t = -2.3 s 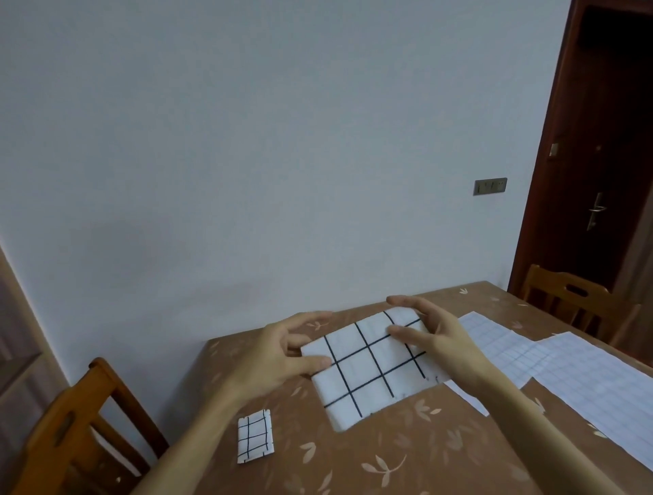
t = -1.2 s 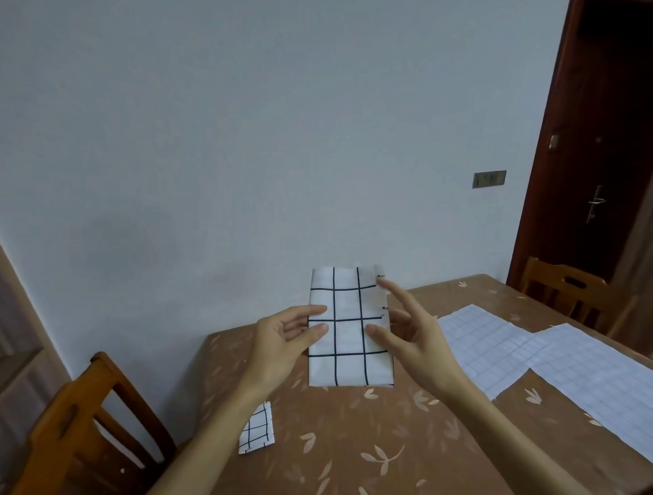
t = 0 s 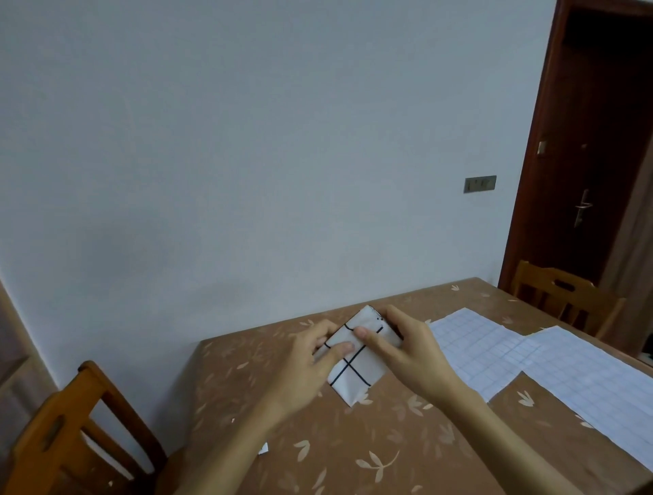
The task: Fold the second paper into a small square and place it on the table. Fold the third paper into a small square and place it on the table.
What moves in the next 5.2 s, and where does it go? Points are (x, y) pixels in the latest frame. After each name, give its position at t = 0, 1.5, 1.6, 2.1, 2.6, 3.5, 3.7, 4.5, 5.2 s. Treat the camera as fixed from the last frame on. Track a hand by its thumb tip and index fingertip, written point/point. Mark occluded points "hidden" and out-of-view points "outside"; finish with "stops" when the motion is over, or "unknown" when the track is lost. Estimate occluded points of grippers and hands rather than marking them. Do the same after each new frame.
white grid-patterned cloth: (357, 355) (369, 359) (371, 363) (386, 426) outside outside stops
left hand: (350, 341)/(351, 342) (352, 328)/(346, 352) (351, 332)/(340, 365) (363, 411)/(361, 418) outside outside outside/(402, 494) outside outside
right hand: (358, 329)/(373, 338) (390, 327)/(400, 354) (395, 328)/(396, 359) (402, 399)/(403, 395) outside outside/(437, 485) outside/(462, 488) outside outside

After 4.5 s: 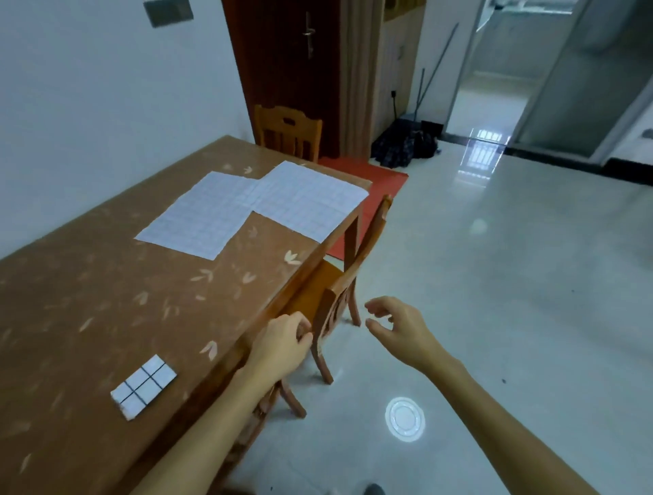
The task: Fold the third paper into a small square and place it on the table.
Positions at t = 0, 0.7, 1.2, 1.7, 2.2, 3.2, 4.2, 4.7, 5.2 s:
white grid-patterned cloth: (304, 199) (304, 199) (304, 199) (304, 199) (304, 199) (304, 199) (294, 169) (295, 149) (296, 130)
left hand: (312, 329)/(312, 323) (407, 249)/(407, 249) (405, 192)/(402, 190) (390, 166)/(386, 166) (385, 161)/(384, 160) (363, 197)/(350, 189) (310, 150)/(310, 148) unknown
right hand: (369, 319)/(365, 306) (450, 255)/(447, 252) (443, 191)/(442, 183) (421, 160)/(416, 156) (409, 144)/(400, 142) (361, 178)/(350, 182) (315, 111)/(311, 105) unknown

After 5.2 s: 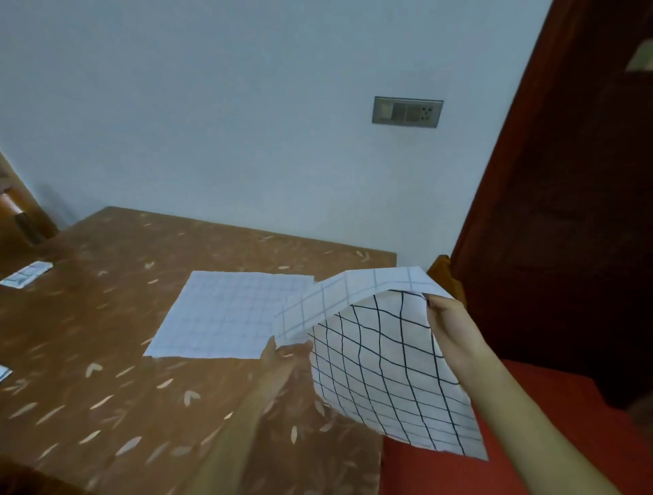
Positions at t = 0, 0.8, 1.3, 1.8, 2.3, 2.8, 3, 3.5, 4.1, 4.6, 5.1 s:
white grid-patterned cloth: (377, 342) (338, 339) (286, 315) (244, 339) (252, 307) (266, 325) (273, 330) (279, 334) (295, 327) (295, 323) (307, 334)
left hand: (315, 343)/(301, 339) (341, 342)/(333, 318) (258, 302)/(266, 287) (195, 339)/(179, 289) (185, 310)/(171, 275) (173, 317)/(174, 302) (171, 324)/(173, 306) (142, 329)/(165, 314) (146, 318)/(155, 282) (139, 309)/(144, 291) (129, 310)/(162, 310)
right hand: (421, 292)/(406, 274) (337, 324)/(310, 301) (344, 340)/(350, 334) (281, 351)/(278, 330) (299, 338)/(298, 317) (344, 314)/(337, 292) (341, 310)/(324, 291) (379, 298)/(347, 306) (372, 272)/(364, 261) (375, 265)/(365, 249) (363, 271)/(355, 266)

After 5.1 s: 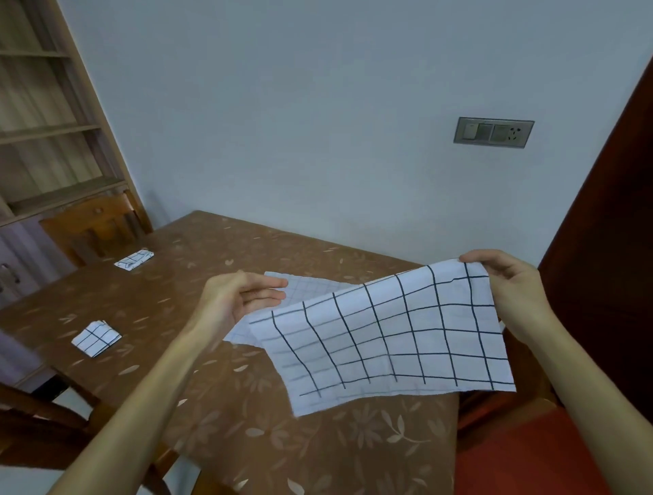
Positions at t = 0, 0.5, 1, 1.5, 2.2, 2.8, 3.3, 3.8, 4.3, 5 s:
white grid-patterned cloth: (388, 335) (412, 340) (373, 338) (345, 324) (349, 320) (380, 310) (360, 301) (369, 326) (367, 331) (380, 321)
left hand: (259, 281)/(279, 286) (400, 314)/(389, 273) (362, 277)/(357, 277) (319, 247)/(319, 241) (318, 253)/(312, 239) (326, 295)/(329, 289) (312, 279)/(317, 263) (288, 299)/(310, 292) (285, 283)/(300, 282) (363, 319)/(365, 285)
right hand: (465, 272)/(462, 264) (413, 277)/(396, 256) (406, 275)/(404, 257) (417, 303)/(409, 283) (416, 264)/(402, 265) (426, 240)/(422, 270) (405, 301)/(403, 303) (436, 304)/(417, 298) (430, 284)/(419, 269) (379, 290)/(371, 289)

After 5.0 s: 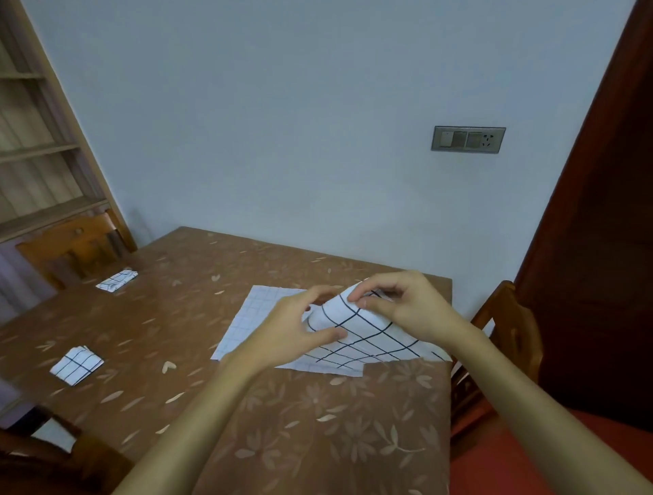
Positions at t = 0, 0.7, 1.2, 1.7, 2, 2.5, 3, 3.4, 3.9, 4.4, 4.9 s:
white grid-patterned cloth: (362, 332) (337, 310) (341, 315) (350, 314) (341, 307) (341, 307) (323, 290) (330, 297) (335, 296) (335, 303) (336, 302)
left hand: (346, 331)/(347, 296) (314, 290)/(312, 277) (326, 293)/(311, 274) (330, 306)/(323, 288) (323, 296)/(310, 279) (316, 289)/(303, 286) (302, 277)/(288, 261) (308, 308)/(301, 286) (307, 311)/(301, 285) (297, 306)/(303, 294) (291, 300)/(300, 291)
right hand: (360, 301)/(351, 301) (373, 296)/(365, 283) (361, 304)/(364, 283) (363, 295)/(368, 276) (366, 298)/(368, 280) (373, 286)/(364, 278) (355, 321)/(355, 296) (369, 301)/(368, 287) (369, 294)/(359, 287) (368, 295)/(357, 290) (372, 301)/(360, 293)

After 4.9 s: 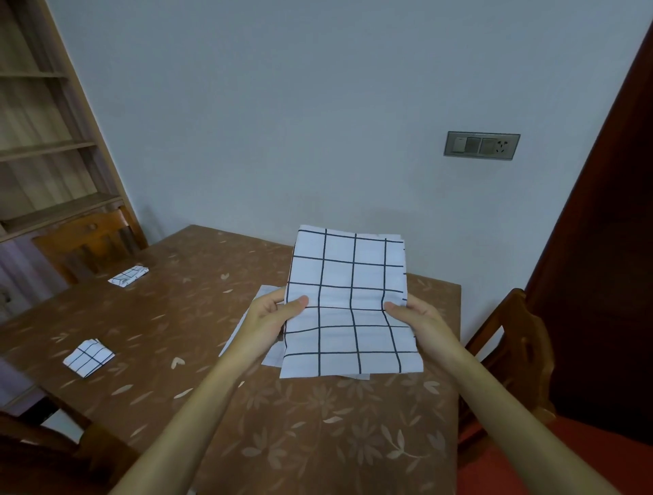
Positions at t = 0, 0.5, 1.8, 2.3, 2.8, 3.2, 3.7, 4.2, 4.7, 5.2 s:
white grid-patterned cloth: (349, 304) (352, 328) (346, 313) (344, 323) (348, 330) (350, 322) (339, 328) (340, 346) (341, 346) (335, 323)
left hand: (304, 300)/(314, 291) (296, 292)/(308, 300) (322, 313)/(331, 306) (334, 325)/(339, 312) (333, 332)/(340, 331) (329, 320)/(328, 308) (314, 317)/(316, 308) (319, 327)/(321, 323) (319, 322)/(323, 317) (316, 326)/(320, 315)
right hand: (385, 304)/(373, 295) (412, 276)/(380, 289) (370, 307)/(357, 314) (361, 306)/(353, 301) (379, 283)/(365, 287) (362, 321)/(372, 291) (376, 312)/(383, 295) (372, 351)/(373, 334) (367, 372)/(365, 361) (373, 346)/(380, 258)

